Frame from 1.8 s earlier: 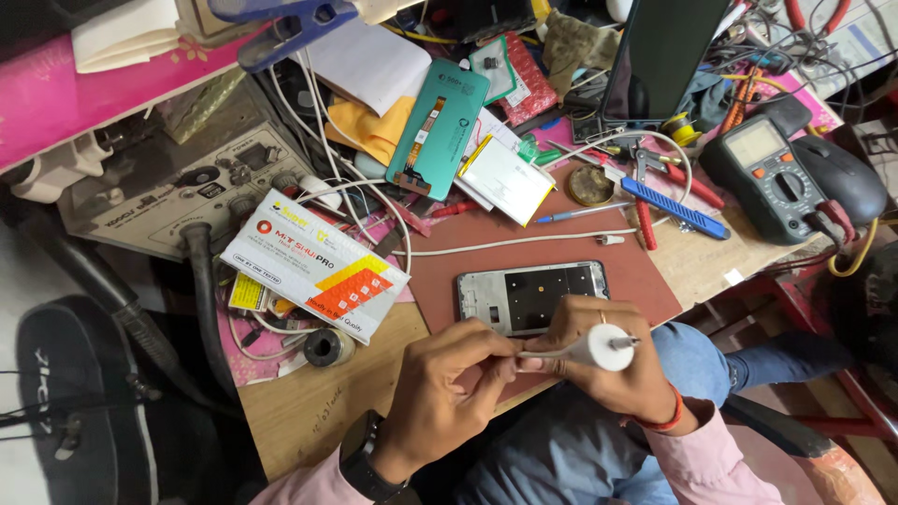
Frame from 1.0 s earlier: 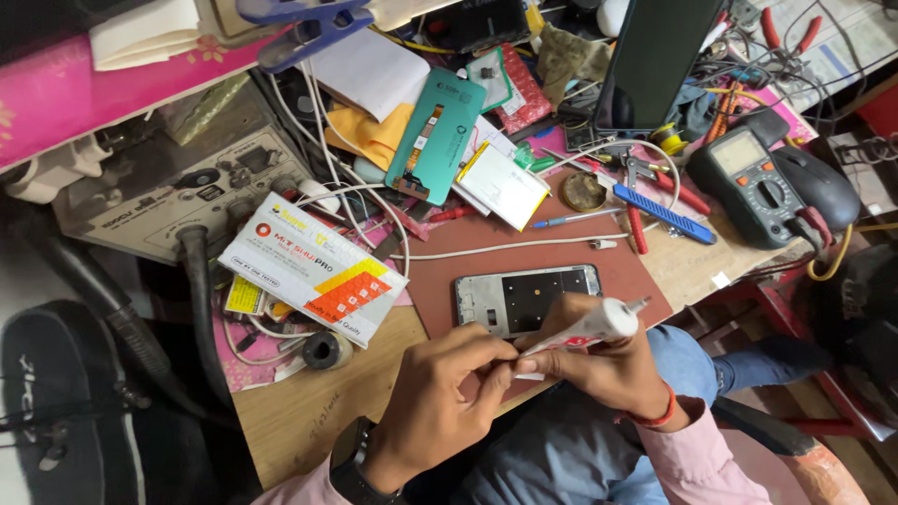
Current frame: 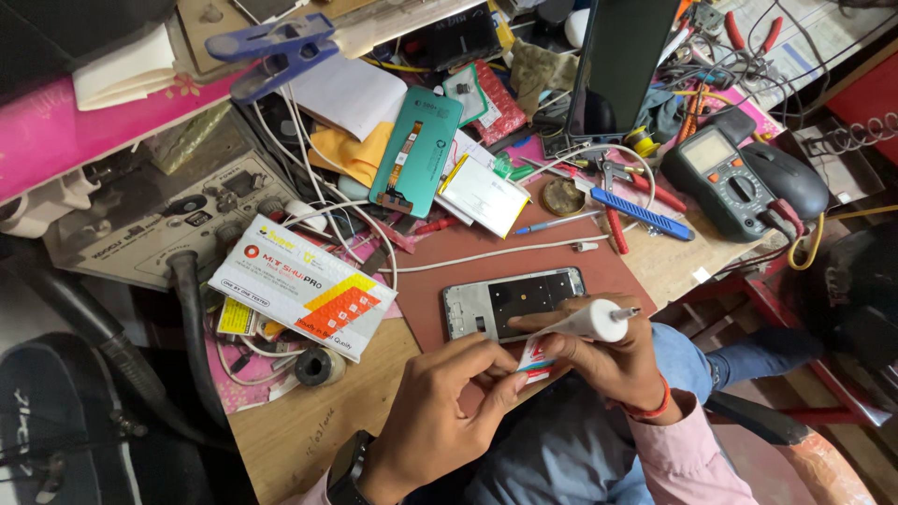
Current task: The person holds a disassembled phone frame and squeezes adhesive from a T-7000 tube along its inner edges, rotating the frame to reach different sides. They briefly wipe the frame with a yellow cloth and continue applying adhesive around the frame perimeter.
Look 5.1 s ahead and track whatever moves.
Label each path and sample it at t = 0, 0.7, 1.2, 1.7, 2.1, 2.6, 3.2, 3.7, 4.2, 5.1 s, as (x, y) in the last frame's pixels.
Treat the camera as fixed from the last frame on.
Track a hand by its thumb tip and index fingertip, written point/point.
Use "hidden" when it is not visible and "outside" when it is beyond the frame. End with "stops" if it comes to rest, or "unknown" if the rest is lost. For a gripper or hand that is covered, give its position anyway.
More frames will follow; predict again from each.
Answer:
T-7000 adhesive tube: (572, 331) (571, 389) (693, 360) (741, 344) (658, 308) (617, 293) (622, 294) (621, 291) (589, 274) (552, 292)
disassembled phone frame: (512, 306) (512, 306) (512, 306) (541, 294) (517, 324) (513, 339) (511, 344) (510, 342) (472, 349) (489, 356)
left hand: (521, 379)/(507, 376) (561, 392)/(542, 348) (614, 371)/(613, 280) (648, 298)/(636, 225) (618, 255)/(594, 218) (546, 238)/(552, 216) (548, 234)/(563, 219) (548, 225)/(567, 212) (436, 237)/(492, 206) (409, 301)/(480, 255)
right hand: (547, 343)/(545, 340) (609, 360)/(604, 354) (744, 336)/(703, 342) (818, 317)/(771, 295) (712, 272)/(662, 253) (641, 246)/(596, 245) (661, 246)/(619, 238) (661, 242)/(616, 235) (605, 245)/(592, 242) (583, 227)/(599, 203)

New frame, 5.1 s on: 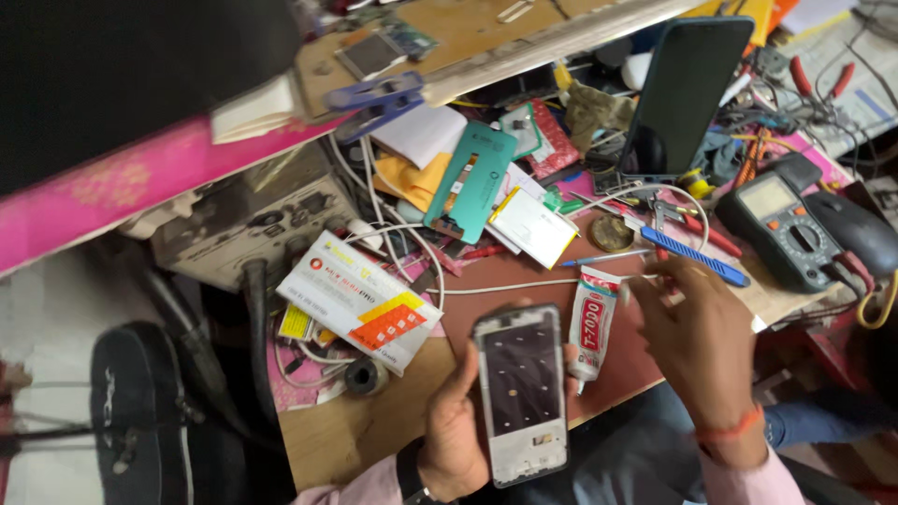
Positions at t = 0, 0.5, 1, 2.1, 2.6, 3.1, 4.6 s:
disassembled phone frame: (522, 394) (488, 449) (474, 450) outside outside (606, 483) (630, 445)
yellow cloth: (410, 178) (400, 172) (497, 147) (632, 480) (672, 495) outside (635, 444)
left hand: (462, 345)/(528, 308) (432, 380)/(521, 347) (418, 360)/(520, 362) outside/(648, 496) outside/(685, 498) (575, 405)/(650, 418) (623, 419)/(652, 401)
right hand: (626, 286)/(642, 265) (382, 191)/(381, 171) (469, 69)/(465, 61) outside/(694, 487) (771, 463)/(752, 472) (767, 453)/(768, 451) (665, 418)/(688, 413)

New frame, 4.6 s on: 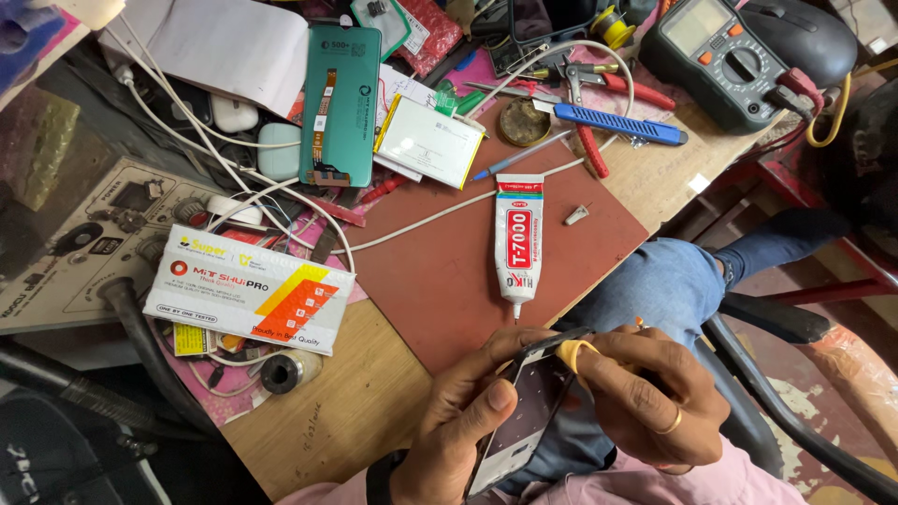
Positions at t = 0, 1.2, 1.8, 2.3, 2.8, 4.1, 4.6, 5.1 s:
T-7000 adhesive tube: (519, 238) (519, 238) (519, 238) (519, 238) hidden hidden (568, 194) (586, 233)
disassembled phone frame: (522, 414) (536, 413) (513, 409) (544, 433) outside hidden hidden hidden
yellow cloth: (572, 353) (596, 373) (571, 355) (638, 350) (389, 275) stops
left hand: (507, 389)/(553, 340) (482, 356)/(563, 340) (464, 355)/(538, 333) (510, 398)/(572, 366) outside unknown
right hand: (576, 349)/(592, 347) (618, 347)/(618, 334) (576, 345)/(578, 327) (646, 334)/(644, 312) (377, 299)/(354, 254) unknown

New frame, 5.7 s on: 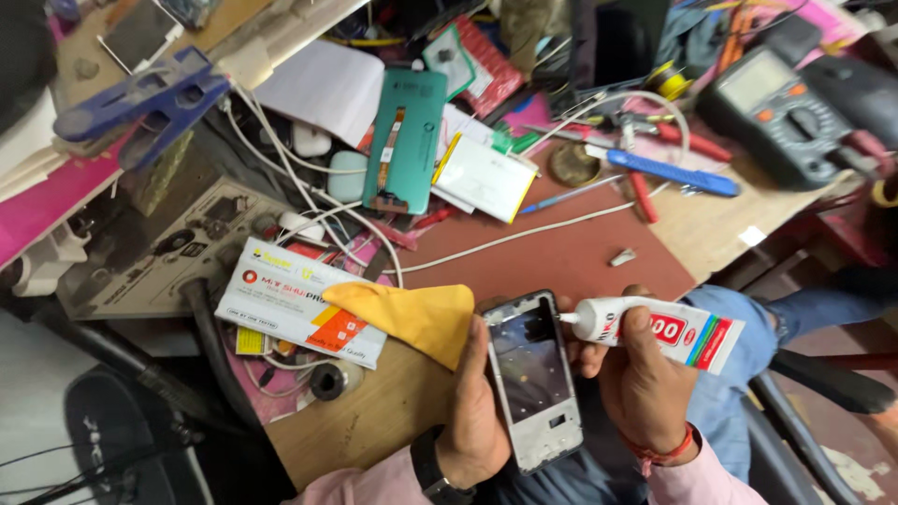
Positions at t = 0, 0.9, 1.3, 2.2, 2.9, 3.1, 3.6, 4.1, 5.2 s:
T-7000 adhesive tube: (657, 330) (673, 300) (671, 311) (632, 343) (628, 339) (629, 340) (630, 337) stops
disassembled phone frame: (533, 379) (532, 331) (533, 340) (547, 331) (549, 330) (549, 330) (551, 327) stops
left hand: (471, 317)/(554, 311) (477, 281)/(539, 270) (495, 305)/(526, 293) (494, 297)/(531, 283) (496, 299)/(534, 285) (497, 299)/(535, 285) stops
right hand: (647, 311)/(615, 300) (701, 299)/(665, 286) (691, 315)/(660, 301) (598, 337)/(609, 311) (589, 330)/(601, 304) stops

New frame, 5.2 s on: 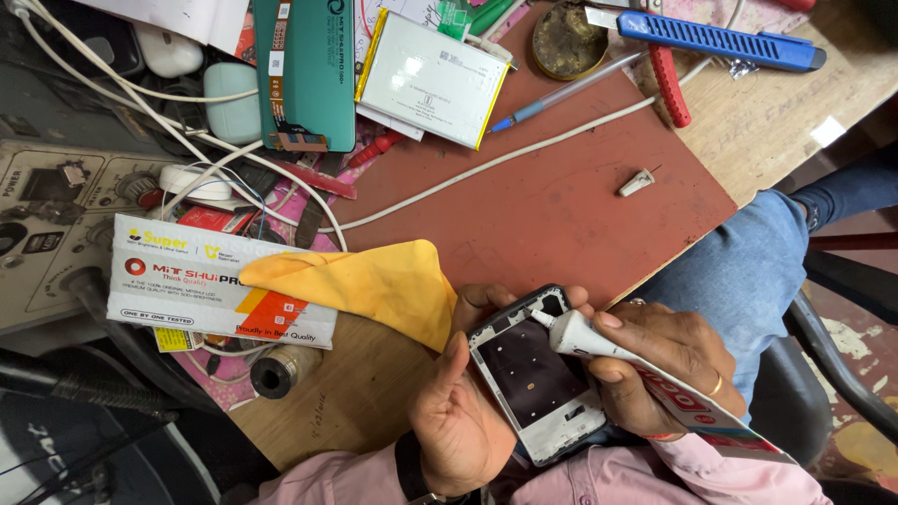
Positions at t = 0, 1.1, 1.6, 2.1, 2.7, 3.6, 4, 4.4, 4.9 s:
T-7000 adhesive tube: (659, 384) (663, 392) (659, 390) (659, 392) (656, 393) (646, 394) (643, 395) (640, 397) (638, 401)
right hand: (594, 357)/(614, 315) (605, 358)/(618, 322) (597, 358)/(614, 323) (597, 358)/(613, 321) (593, 361)/(608, 322) (580, 368)/(602, 327) (577, 372)/(599, 330) (577, 376)/(598, 333) (575, 381)/(600, 341)

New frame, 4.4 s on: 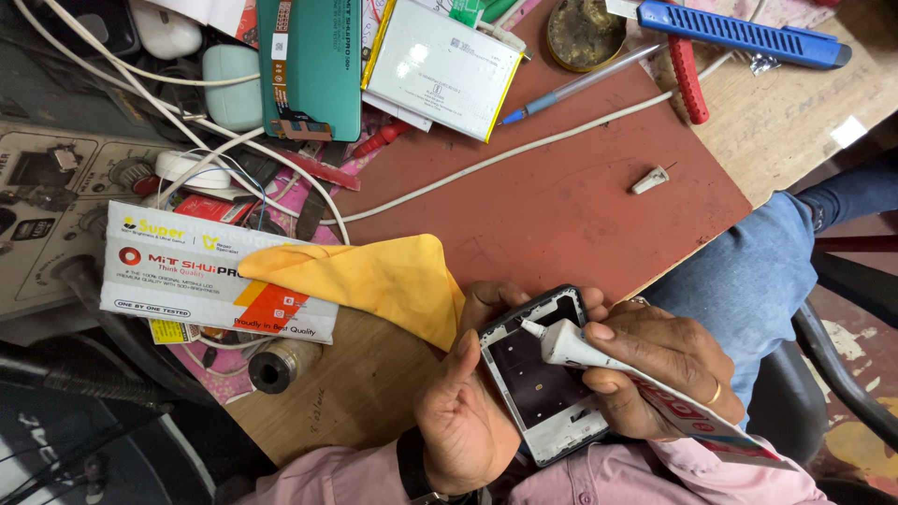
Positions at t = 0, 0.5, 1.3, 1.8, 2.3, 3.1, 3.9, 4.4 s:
T-7000 adhesive tube: (652, 393) (650, 397) (651, 401) (647, 402) (666, 430) (668, 427) (667, 429) (661, 430)
disassembled phone frame: (544, 376) (545, 380) (548, 380) (545, 380) (548, 385) (546, 399) stops
left hand: (467, 334)/(524, 300) (467, 338)/(525, 304) (470, 339)/(528, 303) (465, 343)/(526, 308) (468, 348)/(525, 312) (469, 373)/(520, 326) (468, 376)/(520, 332) (471, 377)/(524, 334)
right hand: (587, 371)/(609, 327) (585, 376)/(611, 336) (587, 379)/(610, 338) (579, 381)/(606, 342) (592, 423)/(609, 359) (603, 404)/(616, 353) (598, 396)/(617, 350) (593, 397)/(615, 354)

